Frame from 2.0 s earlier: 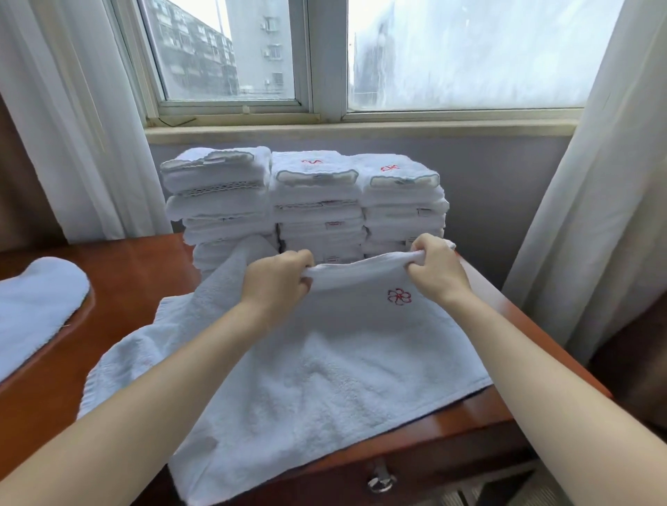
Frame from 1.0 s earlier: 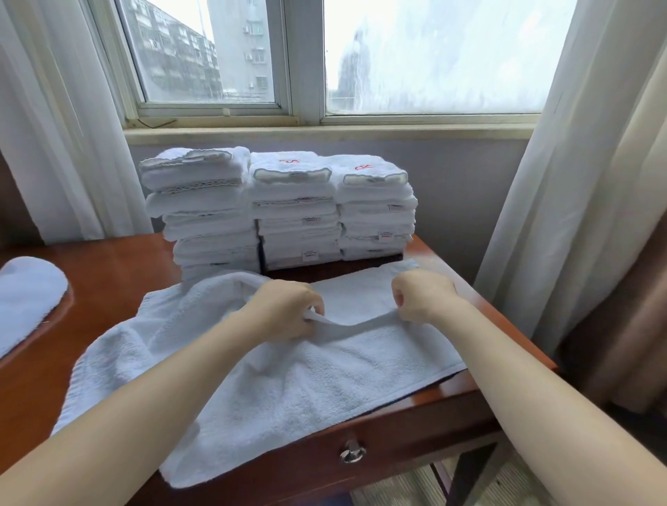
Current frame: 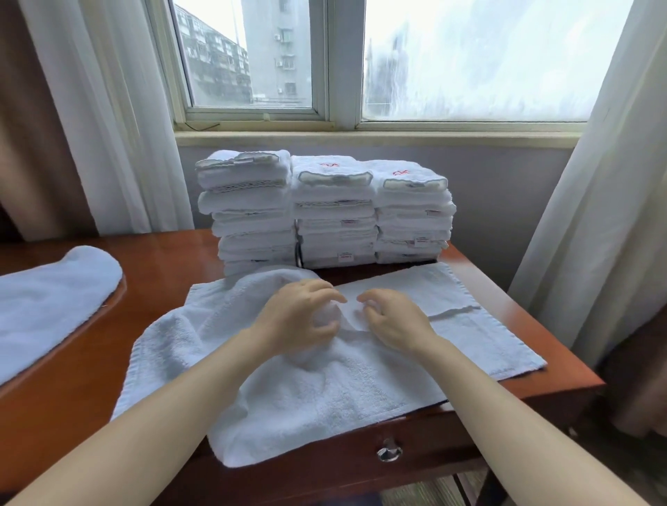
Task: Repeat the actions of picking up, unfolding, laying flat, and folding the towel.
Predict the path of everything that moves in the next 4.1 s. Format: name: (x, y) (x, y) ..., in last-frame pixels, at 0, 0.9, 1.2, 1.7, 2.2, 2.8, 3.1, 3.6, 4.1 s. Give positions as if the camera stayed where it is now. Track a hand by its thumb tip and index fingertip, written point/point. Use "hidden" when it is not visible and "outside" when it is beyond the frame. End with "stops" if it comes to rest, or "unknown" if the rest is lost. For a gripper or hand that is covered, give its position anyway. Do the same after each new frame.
white towel with red flower logo: (323, 365) (310, 366) (310, 365) (291, 357) (296, 370) (332, 354) (333, 345) (321, 340) (296, 339)
left hand: (335, 319)/(342, 301) (238, 306)/(231, 287) (238, 325)/(242, 281) (174, 251)/(172, 251) (109, 337)/(131, 334) (167, 324)/(176, 315) (175, 308)/(182, 305) (90, 354)/(73, 332) (137, 371)/(120, 366)
right hand: (370, 301)/(358, 294) (272, 297)/(282, 274) (288, 308)/(276, 299) (267, 247)/(275, 247) (232, 337)/(242, 333) (225, 326)/(222, 313) (226, 322)/(229, 300) (194, 323)/(186, 306) (171, 327)/(159, 326)

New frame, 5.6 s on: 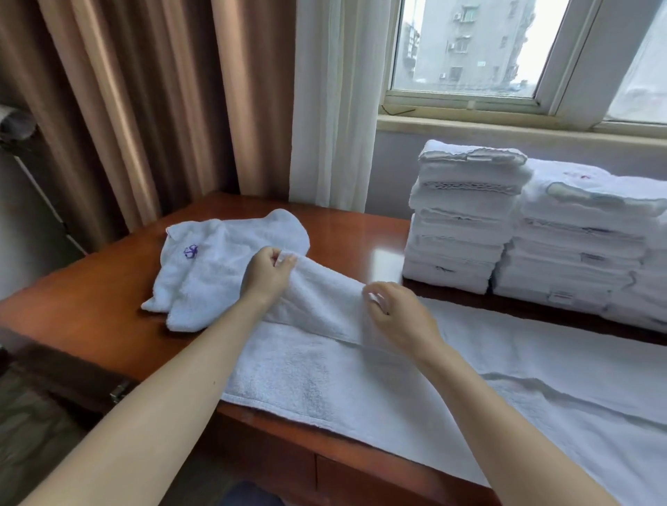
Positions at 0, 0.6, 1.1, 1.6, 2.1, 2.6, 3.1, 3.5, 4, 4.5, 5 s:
white towel with red flower logo: (469, 391) (480, 386) (486, 413) outside outside (509, 442) (478, 360) (479, 368) (509, 393) (573, 425) (534, 381)
left hand: (292, 253)/(285, 262) (288, 268)/(281, 252) (314, 324)/(309, 291) (306, 424)/(312, 370) (258, 408)/(269, 397) (275, 287)/(276, 292) (281, 290)/(294, 274) (418, 337)/(428, 325) (503, 359)/(525, 346) (573, 358)/(572, 363) (555, 344)/(555, 346)
right hand: (374, 298)/(362, 295) (375, 306)/(380, 283) (370, 335)/(374, 317) (383, 434)/(386, 385) (457, 486)/(432, 454) (494, 344)/(489, 341) (486, 327)/(480, 327) (484, 334)/(475, 328) (587, 402)/(563, 368) outside outside

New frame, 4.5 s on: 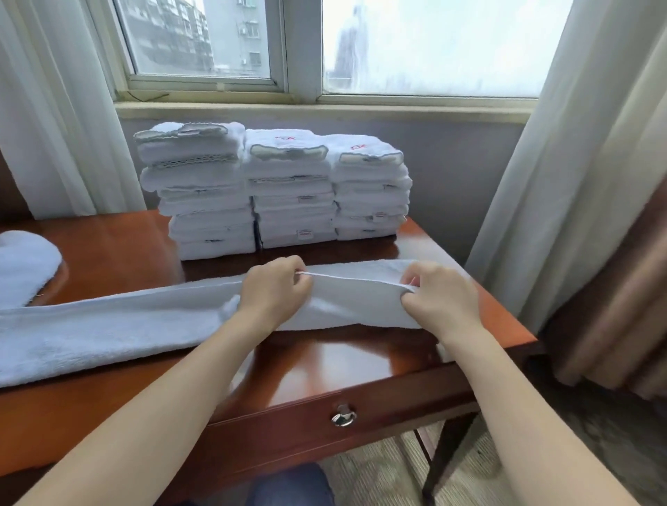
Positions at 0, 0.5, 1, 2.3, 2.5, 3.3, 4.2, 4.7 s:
white towel with red flower logo: (224, 313) (227, 301) (224, 300) (239, 309) stops
left hand: (299, 272)/(303, 276) (300, 268)/(304, 270) (297, 262)/(304, 256) (226, 296)/(218, 280) (235, 296)/(235, 276) (342, 274)/(327, 256) (136, 309)/(133, 289) (38, 344)/(39, 318)
right hand: (413, 291)/(401, 280) (412, 261)/(410, 242) (347, 286)/(346, 269) (264, 289)/(268, 263) (251, 295)/(249, 277) (356, 271)/(364, 255) (187, 295)/(188, 273) (119, 335)/(115, 315)

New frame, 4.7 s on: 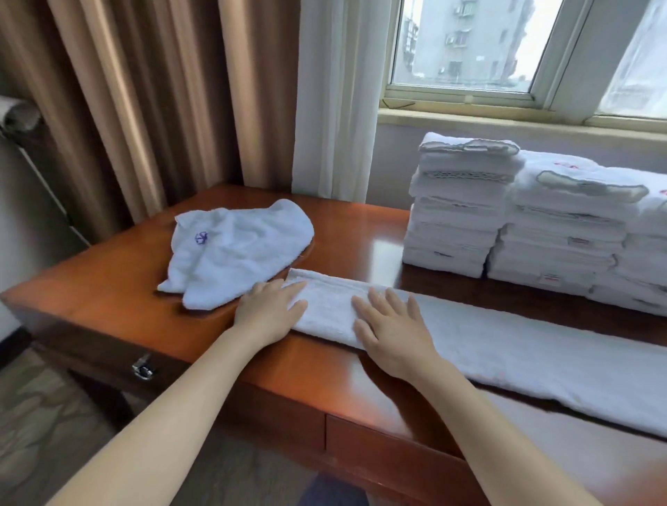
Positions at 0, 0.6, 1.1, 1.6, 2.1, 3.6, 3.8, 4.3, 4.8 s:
white towel with red flower logo: (479, 344) (490, 351) (527, 357) (594, 372) (588, 372) (508, 353) (506, 352) (523, 355) (492, 339)
left hand: (303, 299)/(303, 277) (306, 301)/(302, 259) (379, 252)/(368, 195) (510, 304)/(533, 248) (488, 302)/(503, 297) outside outside outside (502, 225)/(523, 258)
right hand: (360, 317)/(354, 297) (361, 320)/(353, 298) (412, 315)/(400, 294) (537, 297)/(502, 302) (533, 340)/(539, 301) outside outside outside (510, 269)/(540, 229)

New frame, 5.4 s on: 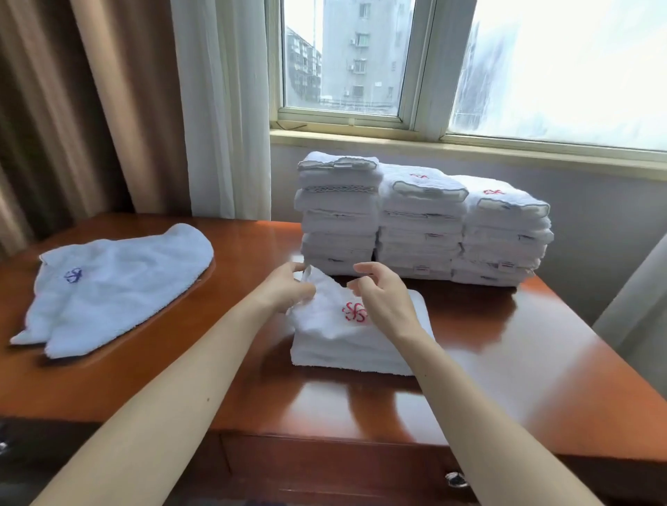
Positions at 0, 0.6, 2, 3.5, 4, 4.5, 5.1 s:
white towel with red flower logo: (354, 332) (359, 331) (409, 349) (472, 144) (496, 152) (500, 176) (500, 174)
left hand: (310, 293)/(308, 267) (347, 301)/(353, 289) (390, 351)/(374, 308) (451, 135)/(450, 107) (475, 149)/(472, 127) (487, 176)/(477, 168) (478, 169)/(471, 179)
right hand: (365, 281)/(355, 264) (367, 315)/(369, 293) (432, 338)/(447, 306) (505, 142)/(503, 107) (528, 148)/(519, 124) (523, 181)/(513, 162) (524, 173)/(526, 179)

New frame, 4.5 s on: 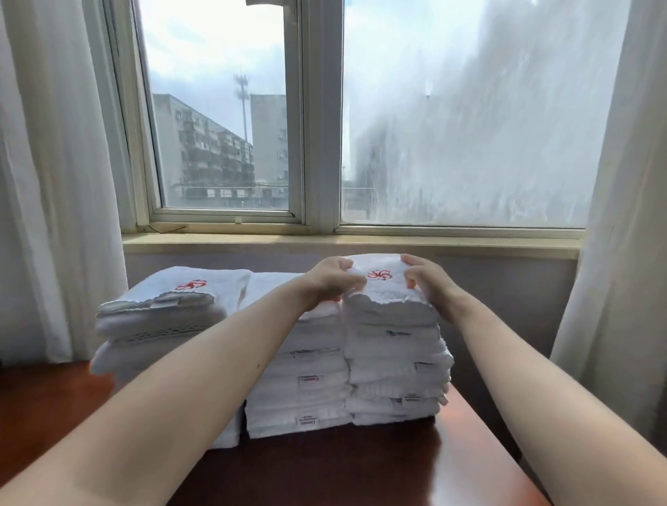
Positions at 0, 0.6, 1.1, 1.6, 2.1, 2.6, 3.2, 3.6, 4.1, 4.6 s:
white towel with red flower logo: (384, 284) (378, 288) (366, 299) stops
left hand: (365, 289)/(359, 276) (353, 284)/(344, 299) (270, 368)/(274, 326) outside outside outside outside outside outside outside
right hand: (409, 288)/(397, 264) (405, 282)/(408, 290) (301, 353)/(288, 304) outside/(23, 488) outside outside outside outside outside (83, 497)/(77, 435)

